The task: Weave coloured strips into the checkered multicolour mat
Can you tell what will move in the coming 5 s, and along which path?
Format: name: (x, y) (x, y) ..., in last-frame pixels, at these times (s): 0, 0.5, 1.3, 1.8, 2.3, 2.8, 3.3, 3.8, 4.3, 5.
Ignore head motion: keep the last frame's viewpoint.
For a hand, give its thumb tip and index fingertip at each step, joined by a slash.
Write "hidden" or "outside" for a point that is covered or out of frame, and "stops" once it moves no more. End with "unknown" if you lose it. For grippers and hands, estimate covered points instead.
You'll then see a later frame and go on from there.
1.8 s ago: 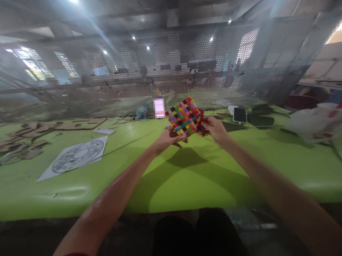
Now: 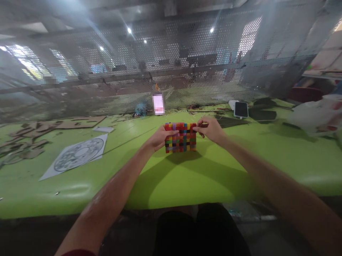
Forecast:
left hand: (181, 131)/(182, 127) (182, 132)/(184, 128) (178, 130)/(180, 124) (172, 135)/(177, 127) (173, 135)/(177, 127) (177, 134)/(179, 125) (177, 133)/(179, 124) (179, 133)/(179, 127) (181, 134)/(181, 128) (184, 129)/(182, 127)
right hand: (190, 128)/(199, 129) (189, 127)/(197, 130) (194, 127)/(196, 123) (196, 134)/(194, 124) (194, 136)/(191, 128) (193, 133)/(192, 128) (193, 132)/(191, 128) (190, 131)/(190, 130) (189, 131)/(195, 131) (192, 130)/(192, 129)

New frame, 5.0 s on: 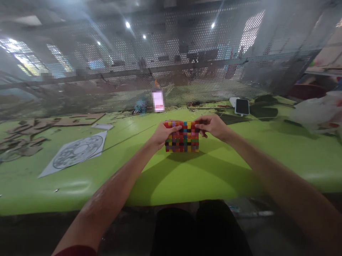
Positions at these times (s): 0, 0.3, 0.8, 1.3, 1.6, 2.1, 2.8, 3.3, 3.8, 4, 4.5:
right hand: (192, 127)/(193, 126) (191, 127)/(193, 126) (190, 126)/(193, 125) (190, 124)/(193, 124) (192, 123)/(194, 121) (191, 123)/(197, 126) (191, 124)/(195, 126) (188, 125)/(192, 129) (189, 129)/(187, 135) (188, 129)/(188, 135) (194, 125)/(195, 127)

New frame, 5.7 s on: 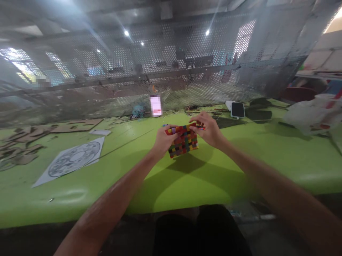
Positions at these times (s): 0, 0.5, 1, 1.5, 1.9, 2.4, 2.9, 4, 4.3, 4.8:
multicolour checkered woven mat: (182, 141) (185, 145) (184, 148) (183, 148) (184, 147) (182, 141) (183, 143) (181, 142) (184, 134) (192, 127)
left hand: (184, 133)/(180, 128) (185, 128)/(180, 128) (187, 128)/(182, 130) (186, 128)/(182, 131) (185, 128)/(181, 130) (178, 125)/(175, 126) (181, 127)/(177, 128) (183, 133)/(178, 129) (179, 132)/(175, 120) (173, 129)/(175, 128)
right hand: (189, 127)/(189, 124) (186, 130)/(187, 130) (187, 132)/(191, 132) (190, 135)/(195, 133) (184, 135)/(190, 133) (193, 126)/(197, 132) (189, 131)/(194, 134) (186, 132)/(194, 135) (191, 126)/(196, 126) (198, 125)/(202, 123)

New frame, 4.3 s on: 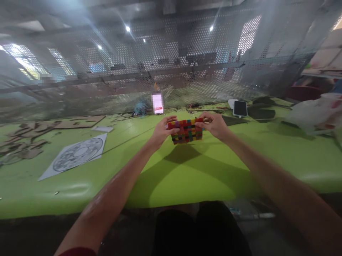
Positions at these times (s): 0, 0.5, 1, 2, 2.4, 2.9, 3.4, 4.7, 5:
multicolour checkered woven mat: (186, 132) (193, 125) (189, 124) (185, 115) (181, 117) (182, 118) (180, 117) (180, 122) (177, 122)
left hand: (181, 130)/(176, 118) (175, 127)/(177, 126) (180, 130)/(177, 122) (174, 121)/(177, 119) (183, 129)/(184, 126) (185, 130)/(185, 128) (185, 128)/(182, 129) (187, 131)/(182, 124) (189, 134)/(186, 128)
right hand: (193, 125)/(198, 124) (199, 123)/(204, 122) (208, 120)/(208, 114) (197, 124)/(199, 120) (194, 126)/(195, 122) (191, 129)/(192, 126) (189, 130)/(188, 126) (191, 120)/(196, 128) (194, 119)/(198, 128)

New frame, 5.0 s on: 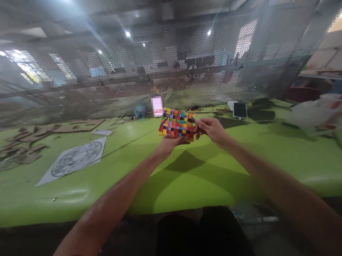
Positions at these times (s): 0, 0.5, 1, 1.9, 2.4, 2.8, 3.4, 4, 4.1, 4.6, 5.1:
right hand: (194, 121)/(198, 131) (189, 130)/(194, 134) (187, 130)/(192, 136) (189, 132)/(191, 136) (192, 129)/(194, 132) (194, 129)/(196, 132) (192, 127)/(195, 132) (195, 128)/(194, 132) (195, 129)/(194, 133) (191, 130)/(188, 131) (189, 137)/(182, 136)

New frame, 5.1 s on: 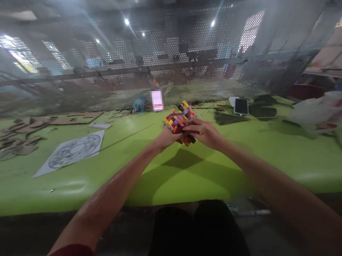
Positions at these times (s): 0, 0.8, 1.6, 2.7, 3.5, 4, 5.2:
multicolour checkered woven mat: (181, 122) (188, 127) (175, 118) (182, 115) (182, 116) (183, 119) (185, 120)
left hand: (187, 135)/(186, 128) (193, 142)/(191, 136) (189, 129)/(187, 126) (186, 127)/(182, 123) (187, 131)/(185, 126) (187, 131)/(185, 126) (191, 134)/(188, 130)
right hand: (188, 132)/(181, 131) (185, 128)/(180, 129) (188, 124)/(191, 129) (193, 120)/(197, 119) (187, 125)/(190, 124) (189, 125)/(194, 125) (188, 128)/(193, 130)

